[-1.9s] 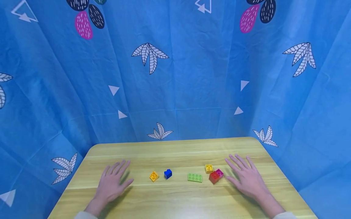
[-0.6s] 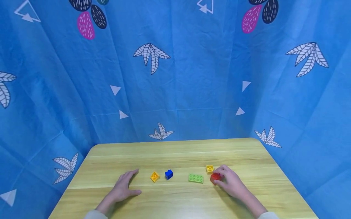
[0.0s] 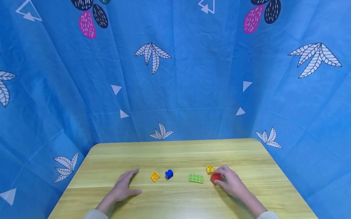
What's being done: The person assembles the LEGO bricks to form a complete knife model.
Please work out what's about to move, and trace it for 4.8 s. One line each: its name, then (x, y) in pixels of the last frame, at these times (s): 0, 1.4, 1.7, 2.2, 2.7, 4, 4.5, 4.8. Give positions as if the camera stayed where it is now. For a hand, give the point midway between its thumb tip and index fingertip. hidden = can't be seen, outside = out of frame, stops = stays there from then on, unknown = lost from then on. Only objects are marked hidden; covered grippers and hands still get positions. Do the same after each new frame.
red square brick: (216, 178) (192, 191) (186, 198) (184, 203) (184, 204) (183, 207) stops
left hand: (142, 179) (143, 179) (142, 179) (142, 179) (142, 179) (144, 179) (173, 191) (181, 200)
right hand: (214, 176) (192, 189) (186, 196) (183, 201) (183, 202) (191, 191) (200, 176) (199, 176)

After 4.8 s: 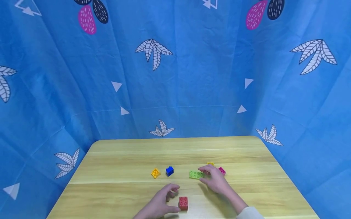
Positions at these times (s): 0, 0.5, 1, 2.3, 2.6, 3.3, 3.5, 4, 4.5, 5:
lime green flat brick: (196, 175) (196, 175) (196, 175) (192, 179) (187, 185) (183, 197) (183, 199) stops
left hand: (181, 196) (184, 200) (184, 203) (179, 194) (178, 189) (182, 195) (183, 197) stops
right hand: (200, 174) (200, 174) (201, 176) (196, 178) (191, 184) (187, 196) (187, 198) stops

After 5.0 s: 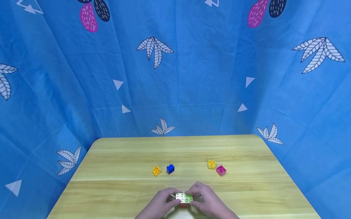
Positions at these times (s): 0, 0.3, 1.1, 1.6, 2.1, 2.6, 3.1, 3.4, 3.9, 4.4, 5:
left hand: (184, 197) (184, 196) (185, 197) (184, 198) (184, 197) (183, 194) (183, 194) (183, 189) (173, 165) (172, 167) (176, 168)

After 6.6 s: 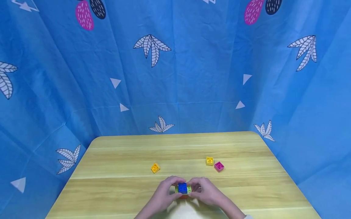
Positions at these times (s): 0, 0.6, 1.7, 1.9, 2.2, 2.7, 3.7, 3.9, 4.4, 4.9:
left hand: (186, 186) (187, 189) (186, 188) (185, 188) (186, 188) (186, 189) (185, 190) (183, 187) (180, 192) (180, 192)
right hand: (187, 190) (188, 191) (189, 191) (188, 191) (188, 191) (188, 191) (188, 192) (188, 191) (188, 191) (195, 179)

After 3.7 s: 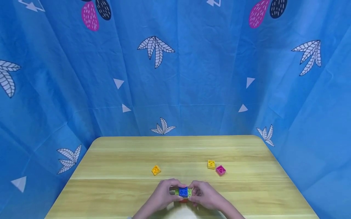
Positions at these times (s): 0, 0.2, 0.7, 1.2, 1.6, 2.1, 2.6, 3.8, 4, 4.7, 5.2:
pink square brick: (220, 170) (220, 170) (220, 170) (220, 170) (220, 170) (221, 170) (219, 169) (204, 174) (200, 176) (190, 184) (186, 188)
right hand: (189, 194) (189, 194) (189, 194) (196, 182) (217, 165) (219, 169) (217, 168) (204, 174) (200, 177) (189, 183) (184, 187)

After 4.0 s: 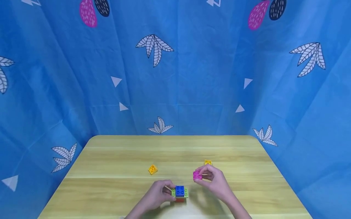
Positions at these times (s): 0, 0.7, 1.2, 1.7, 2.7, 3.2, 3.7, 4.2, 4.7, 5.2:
pink square brick: (197, 176) (187, 184) (183, 188) stops
right hand: (197, 177) (186, 183) (181, 187) (179, 188) (179, 187) (179, 188) (179, 188) (179, 188) (179, 188) (186, 175)

